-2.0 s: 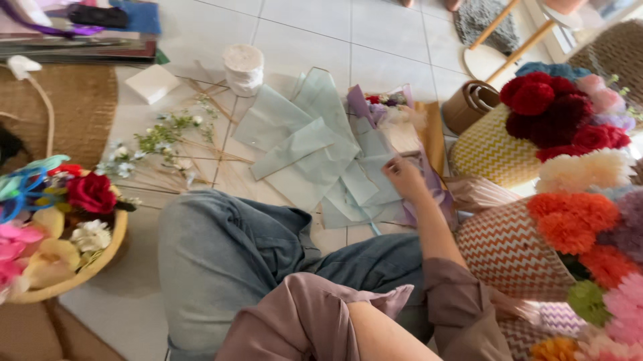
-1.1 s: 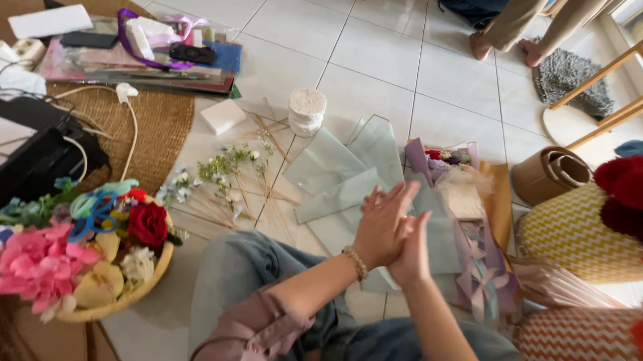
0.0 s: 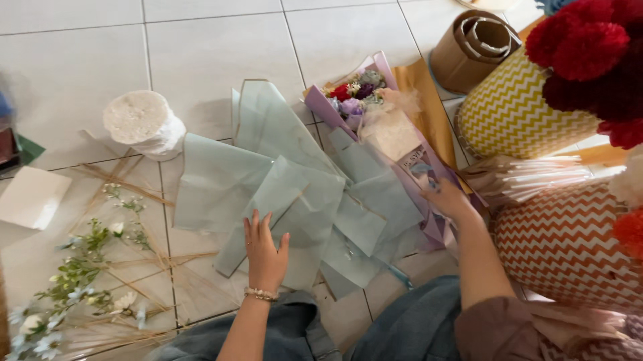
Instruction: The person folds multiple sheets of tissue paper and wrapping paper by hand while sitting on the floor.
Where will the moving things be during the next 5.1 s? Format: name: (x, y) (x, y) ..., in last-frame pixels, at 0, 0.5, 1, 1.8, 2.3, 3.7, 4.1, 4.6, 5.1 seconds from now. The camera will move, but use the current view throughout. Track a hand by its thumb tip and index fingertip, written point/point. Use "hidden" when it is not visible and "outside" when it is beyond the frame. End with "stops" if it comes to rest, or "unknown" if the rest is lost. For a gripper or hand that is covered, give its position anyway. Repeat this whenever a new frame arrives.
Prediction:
pale blue wrapping sheet with folded flap: (286, 219) (286, 219) (286, 219) (288, 216) (293, 189) (307, 221) (315, 222) (305, 213) (307, 208)
flat pale blue wrapping sheet: (384, 196) (370, 184) (370, 191) (382, 186) (377, 191) stops
left hand: (286, 238)/(269, 219) (294, 239)/(284, 225) (297, 239)/(289, 225) (260, 225)/(250, 216) (252, 219)/(251, 216) (296, 228)/(276, 215) (294, 227)/(287, 221) (262, 223)/(261, 228) (271, 227)/(267, 227)
right hand: (417, 189)/(434, 180) (374, 200)/(389, 177) (379, 201)/(394, 190) (403, 185)/(419, 165) (377, 203)/(394, 169) (321, 237)/(312, 223) (329, 237)/(321, 225) (327, 218)/(326, 220) (327, 217)/(326, 216)

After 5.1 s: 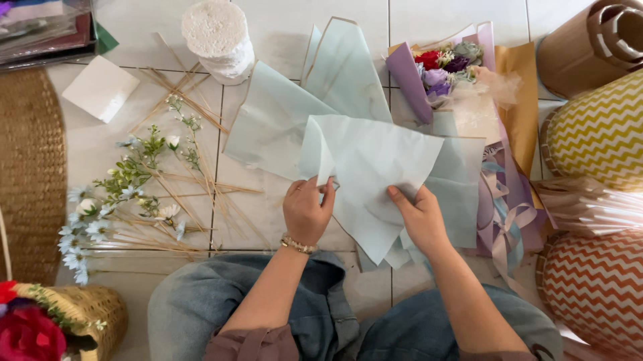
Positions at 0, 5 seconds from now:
pale blue wrapping sheet with folded flap: (367, 178) (339, 153)
left hand: (328, 187)/(325, 186) (223, 182)/(224, 179)
right hand: (392, 195)/(389, 193) outside

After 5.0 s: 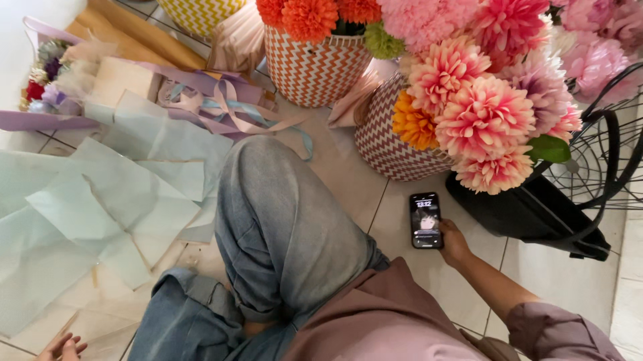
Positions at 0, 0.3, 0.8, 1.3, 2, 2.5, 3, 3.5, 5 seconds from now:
pale blue wrapping sheet with folded flap: (113, 209) (113, 209) (113, 209) (113, 209) (113, 209) (118, 215) (105, 208) (101, 217) (108, 217)
black smartphone: (426, 221) (436, 213) hidden hidden hidden hidden hidden hidden hidden
left hand: (69, 336)/(71, 333) (62, 334)/(64, 329) (58, 335)/(59, 327) (65, 331)/(64, 325) (111, 261)/(95, 268) (95, 244)/(91, 245) (82, 242)/(72, 241) (71, 245)/(73, 246) (58, 255)/(61, 256)
right hand: (436, 227)/(433, 221) (451, 221)/(451, 214) (452, 185)/(457, 182) (427, 178)/(449, 185) (75, 209)/(66, 185) (83, 241)/(95, 221) (67, 214)/(93, 222) (73, 223)/(100, 229) (62, 243)/(69, 240)

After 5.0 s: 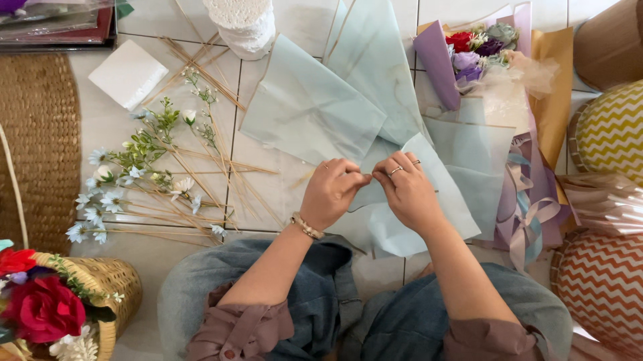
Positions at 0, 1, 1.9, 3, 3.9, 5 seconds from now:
pale blue wrapping sheet with folded flap: (412, 201) (394, 214) (398, 207) (392, 205) stops
left hand: (368, 184)/(368, 187) (253, 136)/(253, 139) (251, 149)/(247, 150) (247, 134)/(237, 133) (254, 128)/(239, 118) (249, 134)/(250, 127)
right hand: (377, 179)/(381, 182) (375, 199)/(376, 203) (393, 186)/(394, 185) (391, 186)/(392, 185) (389, 187)/(390, 187) (387, 190)/(388, 189)

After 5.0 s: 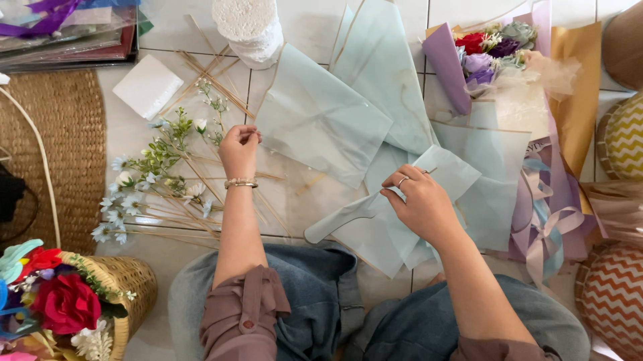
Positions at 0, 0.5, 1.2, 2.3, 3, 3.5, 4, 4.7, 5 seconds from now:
pale blue gold-edged folded wrapping sheet: (321, 115) (321, 115) (321, 115) (321, 115) (321, 115) (321, 115) (321, 115) (322, 119) (341, 131)
left hand: (256, 141)/(257, 135) (367, 177)/(372, 164) (374, 176)/(372, 158) (384, 185)/(382, 164) (376, 179)/(382, 164) (227, 140)/(225, 136) (274, 175)/(263, 167) (314, 150)/(285, 142) (364, 186)/(296, 152)
right hand: (389, 197)/(390, 196) (381, 193)/(382, 176) (392, 181)/(393, 182) (383, 181)/(386, 180) (395, 183)/(390, 186) (397, 173)/(398, 171) (404, 173)/(400, 171) (362, 195)/(373, 174) (377, 187)/(377, 182)

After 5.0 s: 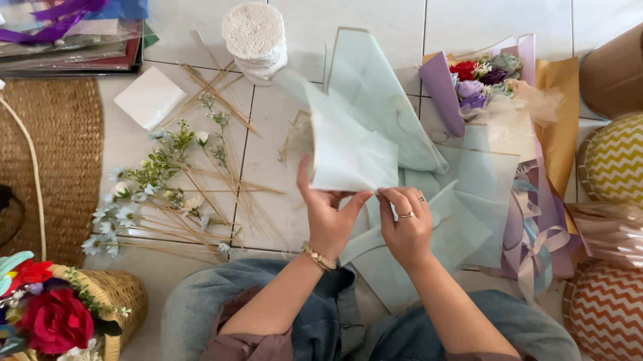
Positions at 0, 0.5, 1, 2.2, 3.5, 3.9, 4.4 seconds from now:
pale blue gold-edged folded wrapping sheet: (347, 145) (348, 153) (361, 164) (372, 169) (356, 160) (350, 163) (357, 157)
left hand: (371, 198)/(306, 164) (366, 203)/(374, 201) (354, 186)/(351, 189) (327, 179)/(326, 179) (275, 169)/(281, 170) (309, 176)/(304, 157) (319, 179)/(319, 162)
right hand: (382, 200)/(383, 195) (382, 198)/(381, 197) (376, 201)/(379, 206) (368, 202)/(370, 206) (379, 204)/(383, 205) (378, 215)/(374, 210) (382, 201)/(387, 185)

